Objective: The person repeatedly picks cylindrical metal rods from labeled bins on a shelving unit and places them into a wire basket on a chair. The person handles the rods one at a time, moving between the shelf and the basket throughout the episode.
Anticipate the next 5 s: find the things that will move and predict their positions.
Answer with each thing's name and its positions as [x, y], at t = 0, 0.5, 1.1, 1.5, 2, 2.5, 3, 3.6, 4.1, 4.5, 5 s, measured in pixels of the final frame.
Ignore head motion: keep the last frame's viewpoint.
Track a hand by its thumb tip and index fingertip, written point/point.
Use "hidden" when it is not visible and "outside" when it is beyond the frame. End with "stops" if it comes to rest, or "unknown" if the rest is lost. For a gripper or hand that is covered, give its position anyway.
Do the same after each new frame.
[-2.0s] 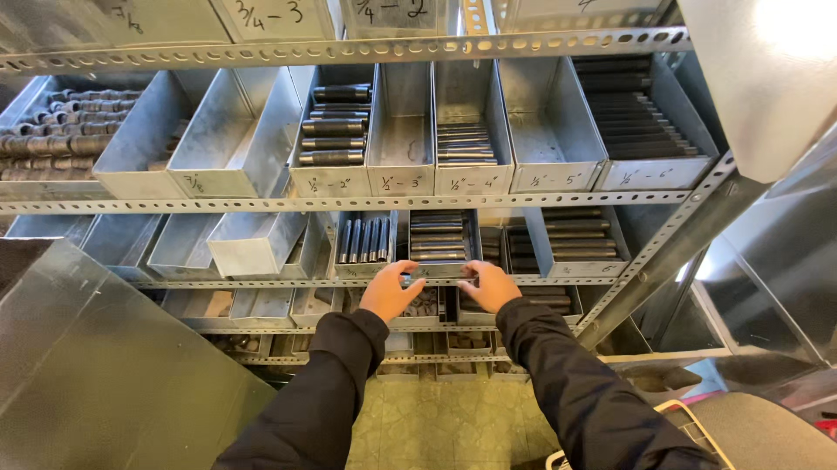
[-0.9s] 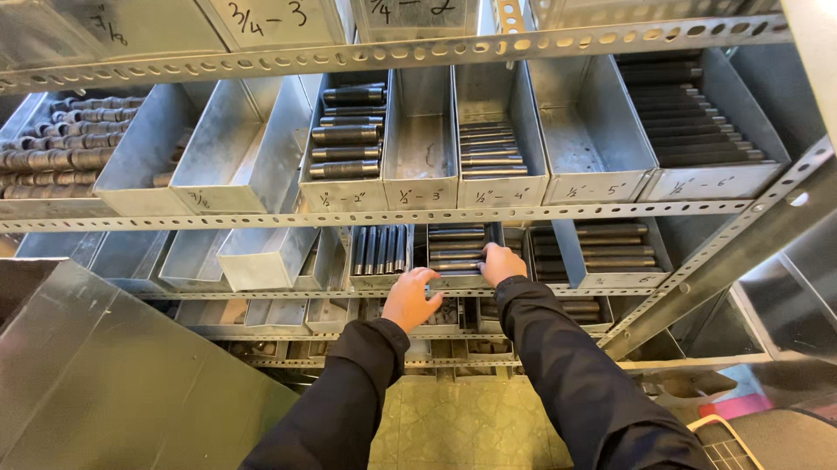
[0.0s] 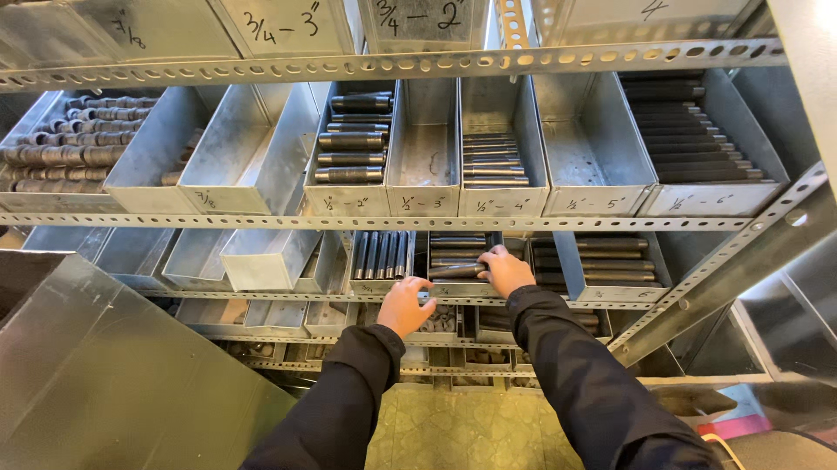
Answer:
dark threaded metal rod: [456, 270] [463, 266] [460, 369] [470, 465] outside outside outside outside outside stops
left hand: [434, 302]/[432, 288] [441, 280]/[427, 271] [416, 369]/[418, 346] [426, 446]/[435, 419] outside outside outside outside outside outside/[525, 469] [404, 420]/[407, 399]
right hand: [482, 275]/[480, 262] [488, 274]/[490, 260] [496, 382]/[499, 349] outside/[522, 460] outside outside outside outside outside outside [467, 424]/[478, 395]

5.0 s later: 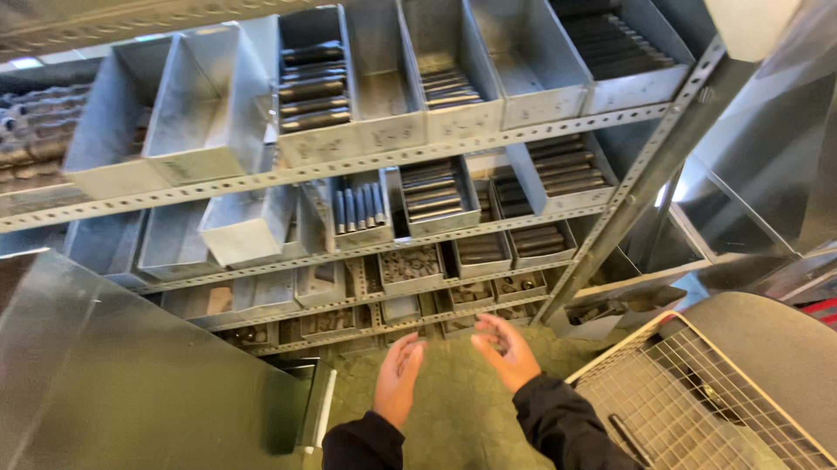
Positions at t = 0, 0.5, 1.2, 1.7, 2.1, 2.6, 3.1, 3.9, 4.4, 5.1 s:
dark threaded metal rod: hidden hidden [428, 208] [423, 210] [424, 209] [428, 202] [443, 242] [508, 385] [585, 469] [612, 447]
left hand: [420, 347]/[416, 334] [410, 281]/[405, 272] [395, 223]/[404, 222] [375, 252]/[386, 249] [377, 267]/[384, 260] [384, 270]/[393, 265] [409, 268]/[394, 262] [472, 378]/[470, 368] [568, 449]/[556, 446] [606, 443]/[588, 416]
right hand: [476, 339]/[479, 317] [449, 269]/[457, 255] [450, 216]/[449, 205] [448, 213]/[447, 198] [450, 196]/[449, 197] [449, 201]/[449, 191] [471, 249]/[472, 238] [542, 413]/[548, 390] outside outside

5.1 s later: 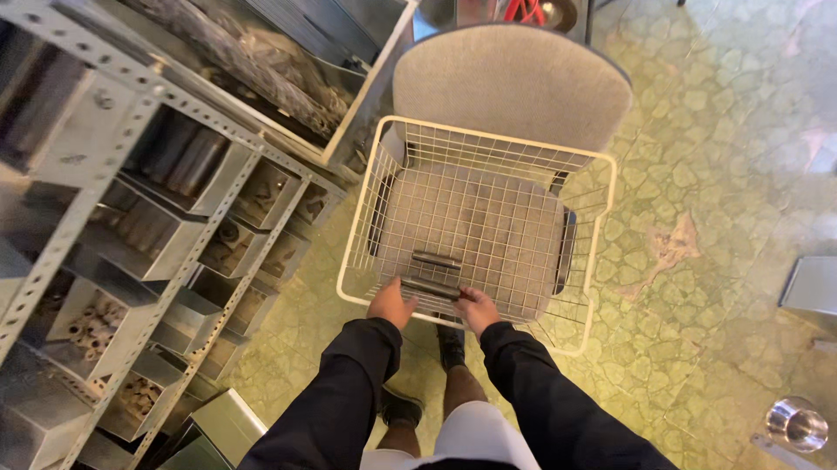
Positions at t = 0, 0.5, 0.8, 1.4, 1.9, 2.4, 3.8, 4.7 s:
dark threaded metal rod: [429, 289] [434, 273] [435, 270] [427, 265] stops
left hand: [417, 298]/[396, 282] [423, 282]/[404, 272] [424, 280]/[410, 272] [422, 281]/[409, 272] [319, 322]/[314, 305] outside/[147, 441] outside outside
right hand: [456, 300]/[460, 288] [450, 289]/[457, 281] [450, 285]/[463, 271] [457, 285]/[471, 274] [412, 273]/[416, 245] [150, 420]/[153, 358] outside [4, 250]/[28, 248]

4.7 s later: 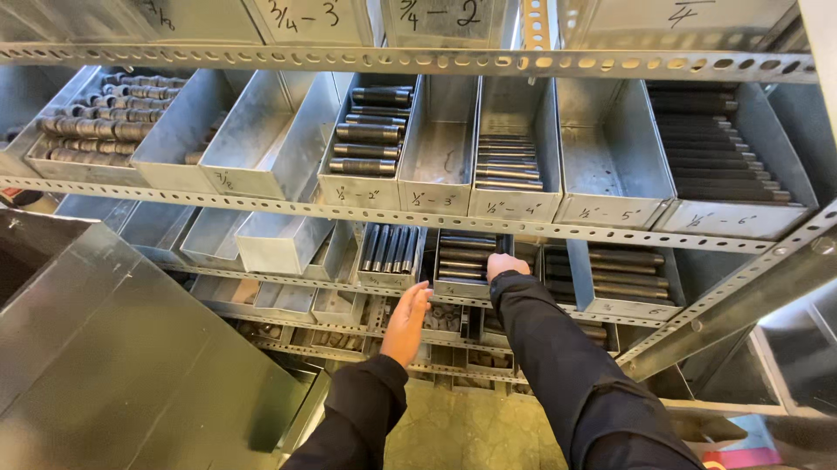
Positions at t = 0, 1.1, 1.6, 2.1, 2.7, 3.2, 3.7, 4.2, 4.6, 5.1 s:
dark threaded metal rod: [463, 265] [479, 264] [460, 315] [445, 423] outside outside outside outside outside outside
left hand: [422, 291]/[427, 283] [413, 310]/[419, 304] [418, 342]/[418, 323] [413, 400]/[425, 374] outside outside outside outside outside outside
right hand: [493, 272]/[496, 279] [494, 263]/[496, 251] [497, 328]/[505, 310] [496, 445]/[506, 414] outside outside outside outside outside outside

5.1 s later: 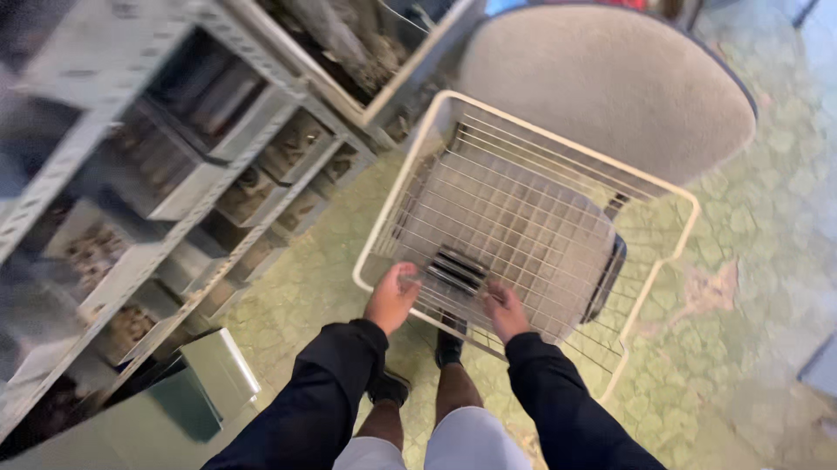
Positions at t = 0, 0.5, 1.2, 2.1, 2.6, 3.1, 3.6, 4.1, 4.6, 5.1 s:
left hand: [418, 284]/[413, 266] [294, 347]/[284, 328] [63, 459]/[52, 438] outside outside outside outside outside outside outside
right hand: [484, 293]/[489, 282] [340, 302]/[340, 278] [56, 416]/[70, 370] outside outside outside outside outside outside outside

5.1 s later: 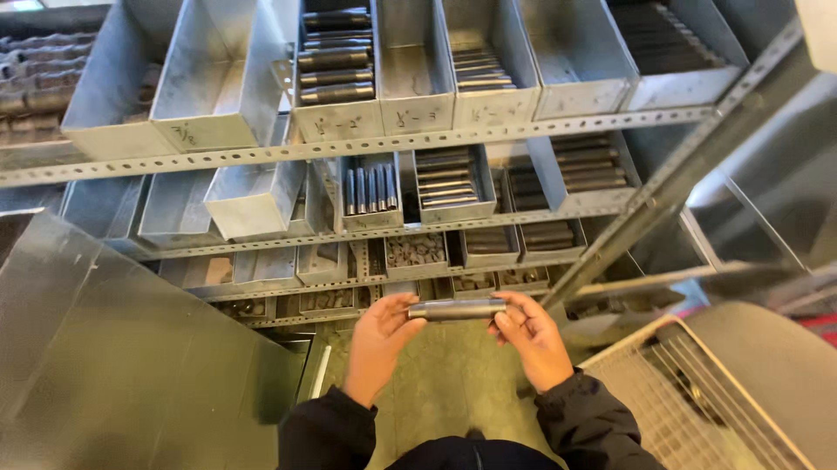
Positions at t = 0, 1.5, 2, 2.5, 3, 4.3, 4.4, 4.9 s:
dark threaded metal rod: [456, 309] [598, 459] [604, 444] [608, 453] [635, 439] hidden hidden hidden
left hand: [423, 321]/[415, 299] [578, 438]/[566, 422] [577, 433]/[572, 432] [583, 441]/[573, 434] [621, 432]/[611, 414] [450, 333]/[442, 316] [442, 313]/[437, 299] [448, 232]/[443, 222]
right hand: [501, 318]/[496, 293] outside outside/[607, 469] outside outside/[628, 467] [485, 303]/[486, 286] [477, 290]/[480, 277] [480, 238]/[483, 230]

